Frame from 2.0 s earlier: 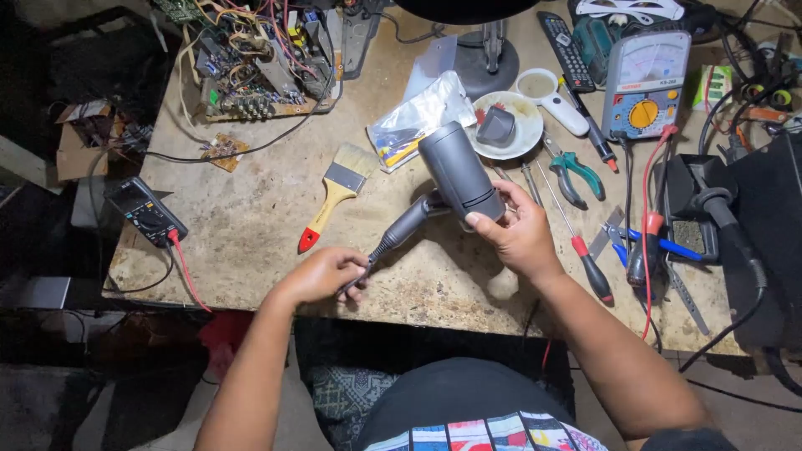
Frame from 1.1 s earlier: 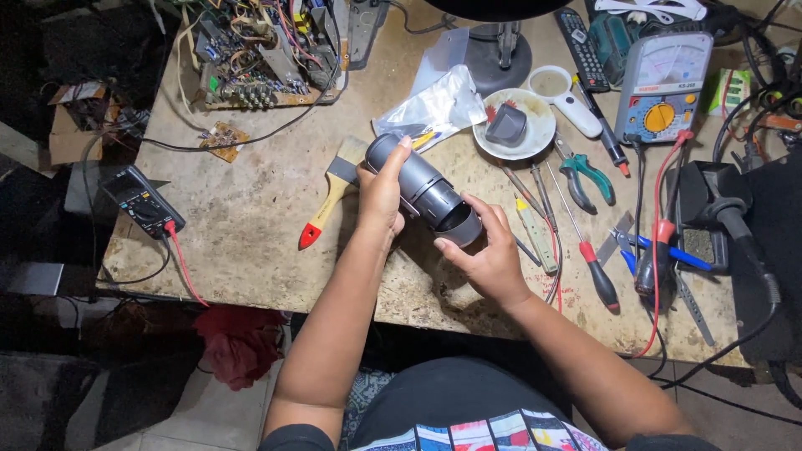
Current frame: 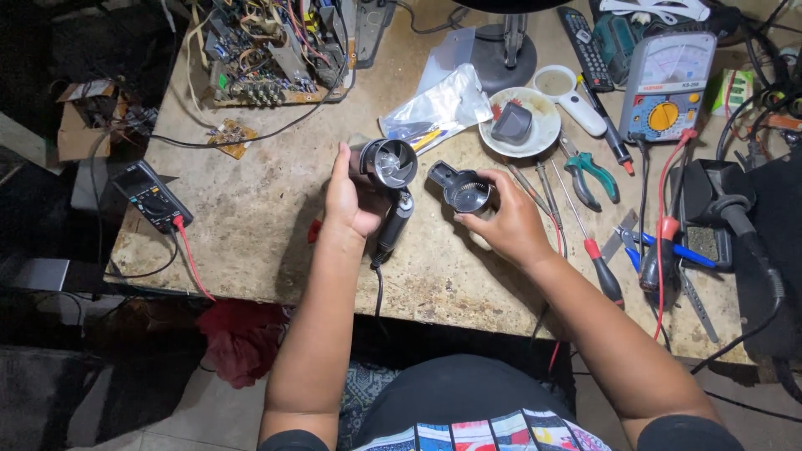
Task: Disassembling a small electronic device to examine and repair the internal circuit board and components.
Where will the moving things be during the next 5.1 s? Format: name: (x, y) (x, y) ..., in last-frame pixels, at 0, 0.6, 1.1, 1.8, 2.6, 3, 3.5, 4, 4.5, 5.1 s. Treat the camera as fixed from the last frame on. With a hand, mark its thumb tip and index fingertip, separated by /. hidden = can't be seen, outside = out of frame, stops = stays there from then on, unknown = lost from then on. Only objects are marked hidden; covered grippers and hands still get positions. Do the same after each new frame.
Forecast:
gray hair dryer barrel shell: (370, 163) (368, 176) (364, 198) (366, 202) (361, 201) (349, 203) (352, 212) (338, 212) (314, 211) (276, 195)
hair dryer rear grille cap: (466, 192) (455, 167) stops
fan motor and heating element assembly: (392, 163) (378, 156) (369, 183) (396, 204) (415, 195) (416, 194) (430, 190) (434, 187) (428, 186) (421, 187)
gray hair dryer handle with cord: (393, 225) (409, 228) (413, 239) (432, 251) (432, 251) (432, 251) (438, 249) stops
left hand: (348, 135)/(368, 156) (345, 151)/(363, 151) (334, 179)/(360, 170) (373, 199)/(354, 184) (363, 186)/(338, 192) (348, 191)/(337, 200) (333, 204)/(345, 194) (306, 204)/(335, 201) (283, 205)/(311, 205) (288, 174)/(241, 198)
right hand: (461, 220)/(480, 173) (403, 219)/(410, 190) (406, 257)/(413, 213) (406, 242)/(423, 182) (421, 219)/(432, 169) (428, 216)/(443, 166) (450, 203)/(455, 161) (456, 197)/(459, 155) (450, 194)/(455, 159) (442, 206)/(446, 158)

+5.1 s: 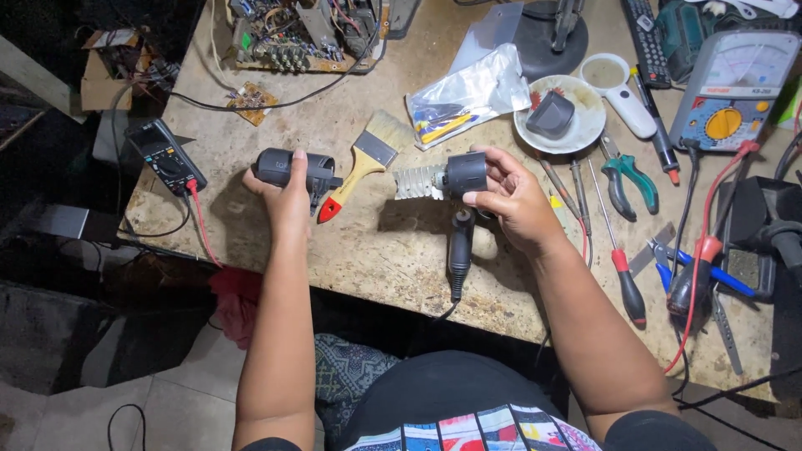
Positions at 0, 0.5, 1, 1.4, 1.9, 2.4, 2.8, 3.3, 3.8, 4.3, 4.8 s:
fan motor and heating element assembly: (445, 178) (440, 178) (446, 181) (450, 174) (449, 175) (450, 186) (443, 185) (437, 188) (422, 188) (426, 209) (423, 216)
gray hair dryer handle with cord: (460, 244) (459, 245) (458, 248) (458, 254) (436, 263) (432, 280) (428, 289) (439, 287) (440, 284) (419, 295) (415, 290)
left hand: (305, 149)/(256, 168) (282, 155)/(249, 167) (428, 233)/(417, 225) (464, 211)/(451, 211) (445, 215)/(457, 212) (447, 237)/(432, 233) (449, 225)/(437, 237) (435, 225)/(449, 229) (441, 216)/(447, 219) (423, 236)/(424, 240) (428, 247)/(415, 250)
right hand: (465, 201)/(475, 148) (463, 194)/(468, 158) (474, 202)/(465, 167) (476, 193)/(466, 164) (478, 193)/(464, 173) (477, 219)/(459, 169) (467, 221)/(450, 176) (462, 218)/(453, 200) (446, 224)/(431, 209) (426, 248)/(424, 205) (425, 255)/(414, 220)

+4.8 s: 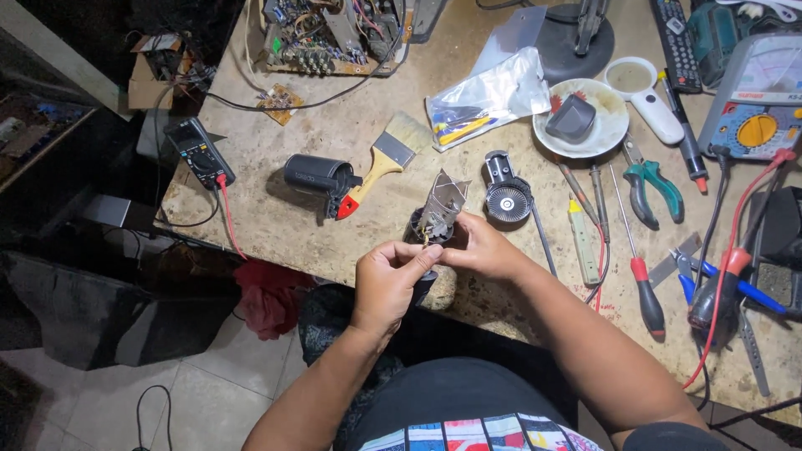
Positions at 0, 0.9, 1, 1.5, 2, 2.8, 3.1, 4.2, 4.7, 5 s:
fan motor and heating element assembly: (436, 215) (420, 221) (416, 217) (416, 225) (413, 230) (412, 232) (411, 232) (373, 218) (397, 192) (408, 187)
gray hair dryer handle with cord: (422, 287) (420, 290) (418, 287) (428, 284) (431, 285) (431, 289) (431, 289) (432, 262) (437, 253) (448, 239)
left hand: (439, 246)/(427, 248) (420, 250)/(400, 224) (417, 249)/(393, 226) (424, 251)/(391, 228) (425, 255)/(387, 230) (423, 257)/(394, 222) (419, 257)/(390, 226) (390, 240)/(345, 221) (414, 215)/(378, 191) (421, 208)/(390, 185)
right hand: (437, 254)/(428, 220) (434, 256)/(416, 210) (433, 254)/(423, 212) (434, 227)/(435, 230) (431, 234)/(434, 237) (432, 240)/(431, 239) (430, 242)/(428, 241) (422, 247)/(414, 242) (434, 274)/(429, 236) (448, 253)/(432, 227)

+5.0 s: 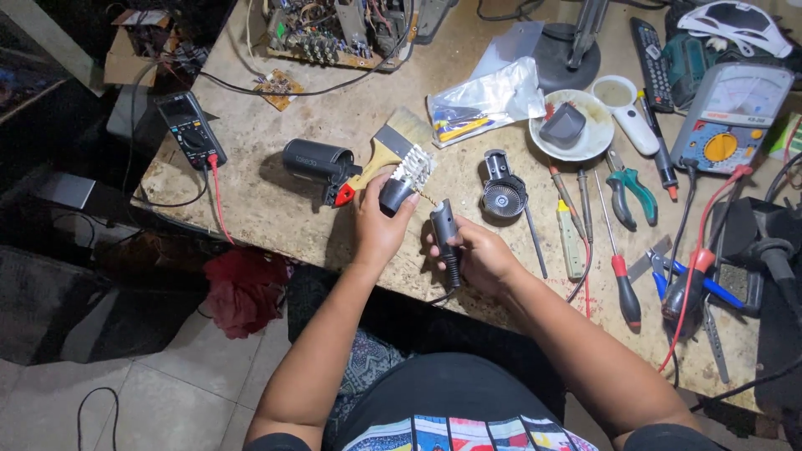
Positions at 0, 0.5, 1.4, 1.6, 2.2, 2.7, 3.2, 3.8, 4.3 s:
left hand: (418, 199)/(388, 176) (402, 207)/(375, 198) (444, 223)/(436, 209) (438, 222)/(430, 209) (439, 226)/(428, 209) (437, 230)/(429, 211) (433, 221)/(434, 202) (440, 227)/(438, 203) (423, 216)/(395, 165)
right hand: (446, 242)/(429, 218) (431, 236)/(434, 220) (444, 238)/(442, 214) (452, 252)/(449, 233) (451, 254)/(449, 239) (445, 258)/(449, 240) (443, 282)/(450, 251) (453, 283)/(468, 265) (448, 263)/(463, 247)

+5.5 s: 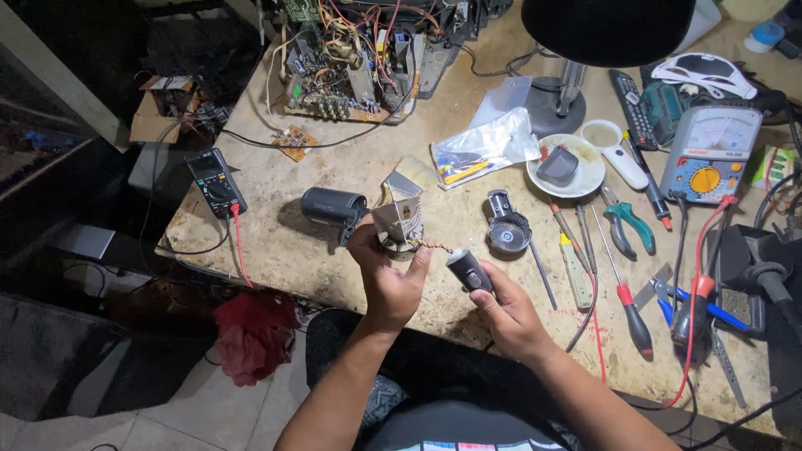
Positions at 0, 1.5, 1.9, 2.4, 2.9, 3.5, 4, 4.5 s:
fan motor and heating element assembly: (399, 223) (435, 285) (447, 290) (472, 276) (446, 249) (465, 282) (487, 299) (461, 277)
gray hair dryer handle with cord: (470, 273) (513, 269) (500, 256) (490, 236) (478, 246) (509, 243) (486, 252) (500, 262)
left hand: (429, 245)/(380, 229) (437, 296)/(425, 246) (422, 294)/(426, 247) (479, 314)/(450, 277) (453, 294)/(450, 258) (405, 286)/(418, 243) (457, 288)/(485, 272) (457, 303)/(466, 272)
right hand: (473, 289)/(462, 262) (530, 279)/(513, 281) (514, 273)/(508, 271) (499, 255)/(501, 253) (493, 263)/(490, 258) (526, 254)/(512, 253) (499, 266)/(496, 259) (519, 284)/(510, 271)

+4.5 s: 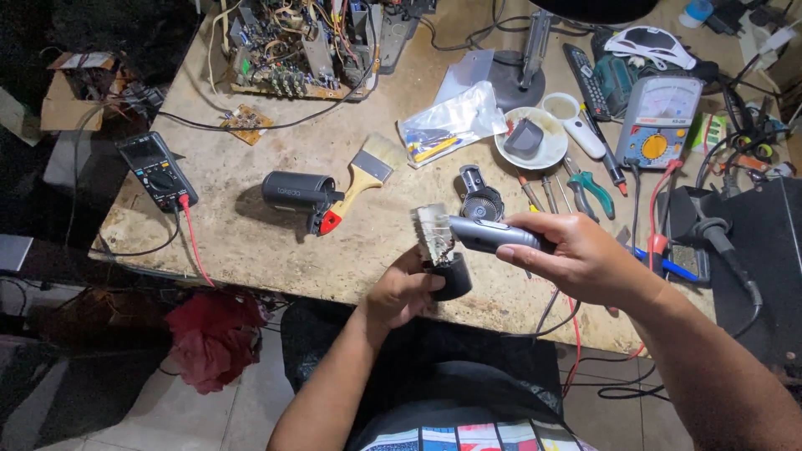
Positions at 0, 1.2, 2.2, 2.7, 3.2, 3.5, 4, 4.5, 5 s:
fan motor and heating element assembly: (441, 254) (409, 239) (425, 255) (422, 266) (422, 261) (421, 261) (424, 261) (420, 254) (416, 254)
gray hair dryer handle with cord: (486, 234) (464, 280) (472, 285) (473, 289) (442, 314) (444, 311) (442, 310) (440, 306) (435, 306)
left hand: (443, 280)/(448, 248) (421, 268)/(379, 217) (438, 282)/(402, 240) (432, 290)/(414, 250) (426, 287)/(420, 252) (425, 286)/(417, 253) (417, 279)/(411, 247) (418, 273)/(410, 241) (410, 269)/(403, 241)
right hand: (507, 254)/(495, 242) (461, 310)/(455, 265) (459, 287)/(454, 278) (448, 281)/(446, 278) (448, 271)/(440, 258) (443, 277)/(434, 269) (441, 271)/(439, 274) (439, 264)/(439, 270) (432, 271)/(427, 269)

